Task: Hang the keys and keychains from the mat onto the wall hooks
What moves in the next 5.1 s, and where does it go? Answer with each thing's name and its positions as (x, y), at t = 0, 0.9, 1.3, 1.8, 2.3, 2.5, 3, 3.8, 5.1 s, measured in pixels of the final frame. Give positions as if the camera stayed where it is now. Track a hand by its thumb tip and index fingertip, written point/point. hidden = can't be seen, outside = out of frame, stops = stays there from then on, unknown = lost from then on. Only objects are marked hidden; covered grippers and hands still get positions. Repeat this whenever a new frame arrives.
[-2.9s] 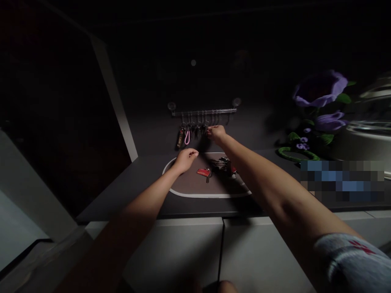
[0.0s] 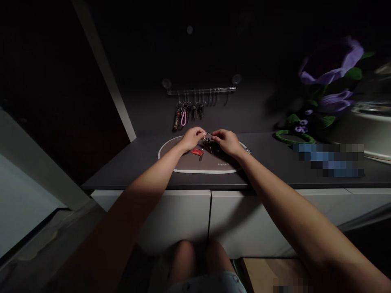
key bunch with metal ring and clasp: (207, 140) (208, 137) (209, 138) (209, 134) (212, 116) (211, 111) (210, 110) (210, 109) (212, 112)
left hand: (206, 133)/(206, 135) (209, 126)/(207, 128) (209, 125)/(208, 128) (207, 123)/(206, 126) (201, 124)/(202, 129) (202, 127)/(203, 131) (204, 129)/(204, 134) (204, 130)/(205, 134) (207, 132)/(208, 134)
right hand: (213, 137)/(211, 135) (209, 133)/(207, 131) (210, 130)/(207, 132) (208, 126)/(212, 131) (212, 108)/(216, 112) (212, 104)/(216, 108) (213, 99)/(215, 103) (213, 98)/(214, 101) unknown

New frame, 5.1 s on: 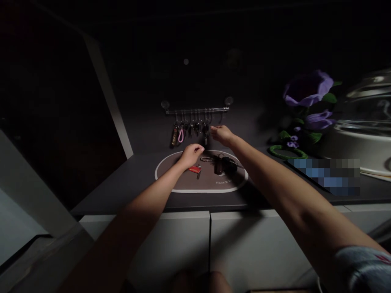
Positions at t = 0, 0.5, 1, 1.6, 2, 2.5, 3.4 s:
key bunch with black fob: (219, 165) (219, 165) (219, 165) (218, 166) (216, 161) (211, 154) (213, 154)
left hand: (203, 149)/(205, 151) (213, 155)/(216, 155) (218, 156)/(222, 153) (214, 157)/(215, 158) (212, 149)/(212, 150) (210, 141)/(211, 143) (215, 139)/(214, 140)

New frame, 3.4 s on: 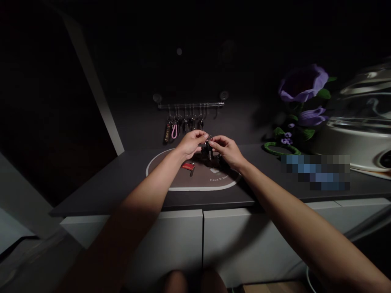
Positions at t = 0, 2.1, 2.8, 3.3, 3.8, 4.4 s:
key bunch with black fob: (207, 150) (203, 129) (204, 125) stops
left hand: (209, 135)/(208, 136) (195, 140)/(197, 141) (199, 142)/(201, 142) (209, 150)/(211, 149) (212, 156)/(217, 160) (209, 155)/(211, 156)
right hand: (211, 142)/(210, 141) (204, 117)/(206, 119) (207, 120)/(207, 120) (217, 132)/(217, 132) (227, 148)/(225, 148) (226, 148)/(223, 149)

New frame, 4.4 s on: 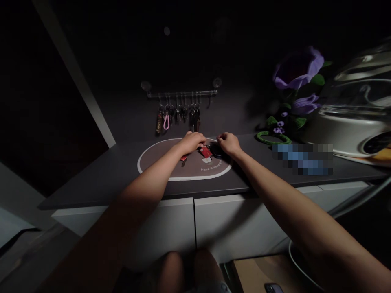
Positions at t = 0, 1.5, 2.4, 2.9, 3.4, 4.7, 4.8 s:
large key bunch with braided loop: (211, 150) (204, 140) (205, 141) (204, 137) (202, 136) (206, 116) (206, 115)
left hand: (202, 145)/(204, 147) (206, 126)/(204, 125) (208, 136)/(205, 130) (203, 126)/(202, 126) (203, 121)/(201, 122) (191, 117)/(190, 120) (189, 117)/(189, 120)
right hand: (219, 138)/(217, 139) (206, 136)/(206, 125) (211, 131)/(209, 133) (214, 127)/(213, 132) (212, 129)/(210, 125) (208, 100)/(210, 106) (207, 99)/(208, 105)

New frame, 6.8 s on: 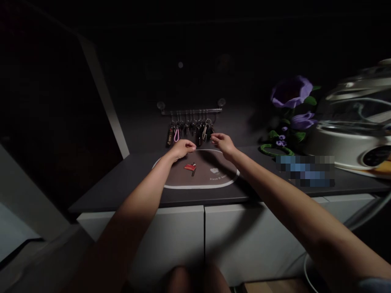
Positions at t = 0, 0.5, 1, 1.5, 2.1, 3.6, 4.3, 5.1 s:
key with red tag: (191, 168) (191, 168) (193, 167) (196, 160) (201, 158) (220, 124) (217, 128) (216, 126)
left hand: (196, 150)/(196, 148) (192, 166)/(195, 162) (195, 164)/(193, 163) (198, 153)/(197, 155) (201, 147)/(199, 150) (198, 150)/(199, 154) (198, 150)/(198, 154) (198, 145)/(190, 125)
right hand: (210, 137)/(210, 136) (202, 161)/(203, 162) (203, 160)/(201, 160) (203, 157)/(202, 157) (202, 152)/(201, 151) (222, 118)/(221, 119) (218, 120)/(218, 124) (212, 136)/(212, 133)

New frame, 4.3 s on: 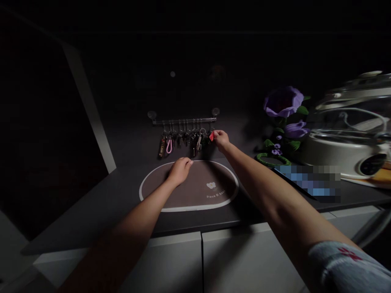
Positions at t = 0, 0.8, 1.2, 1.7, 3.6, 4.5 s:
large key bunch with braided loop: (202, 141) (202, 141) (202, 141) (202, 141) hidden (192, 182)
pink loop keychain: (169, 145) (169, 145) (169, 145) (169, 145) (175, 139) (164, 185)
small dark keys: (182, 139) (182, 139) (182, 139) (182, 139) (183, 135) (180, 176)
left hand: (192, 161)/(193, 166) (192, 156)/(183, 135) (180, 192)/(156, 152) (168, 155)/(154, 140) (177, 128)/(184, 130) (170, 172)/(169, 164)
right hand: (212, 129)/(212, 133) (207, 147)/(207, 143) (201, 184)/(219, 147) (209, 145)/(217, 135) unknown

